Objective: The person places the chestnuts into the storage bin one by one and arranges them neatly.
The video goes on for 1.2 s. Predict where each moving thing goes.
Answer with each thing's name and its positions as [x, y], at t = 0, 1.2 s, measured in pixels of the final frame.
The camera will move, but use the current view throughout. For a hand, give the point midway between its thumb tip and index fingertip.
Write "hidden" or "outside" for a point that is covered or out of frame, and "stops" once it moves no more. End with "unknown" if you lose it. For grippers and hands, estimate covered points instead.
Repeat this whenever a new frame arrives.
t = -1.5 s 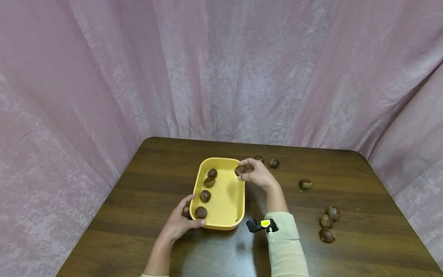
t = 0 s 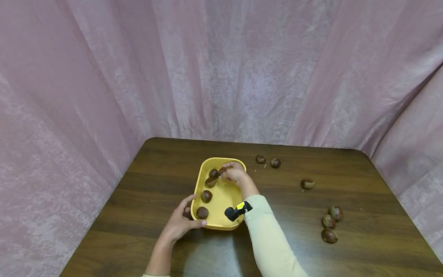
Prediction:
right hand: [220, 172] [231, 168]

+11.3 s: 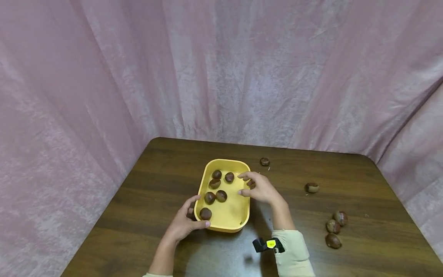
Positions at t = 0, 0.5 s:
right hand: [237, 184] [251, 181]

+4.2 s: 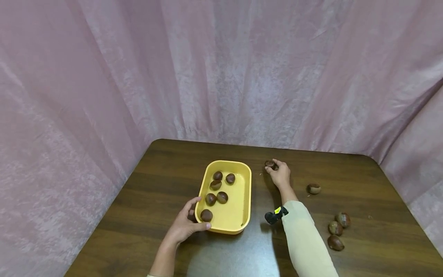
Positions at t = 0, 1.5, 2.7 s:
brown chestnut: [269, 165] [267, 174] [252, 178]
right hand: [267, 163] [266, 174] [249, 179]

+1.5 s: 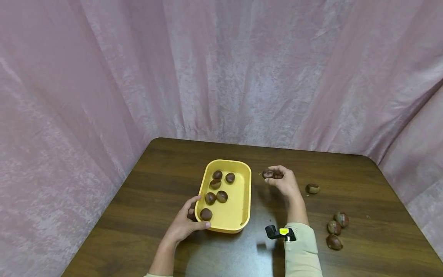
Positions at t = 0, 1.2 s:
brown chestnut: [267, 174] [252, 177]
right hand: [265, 174] [249, 178]

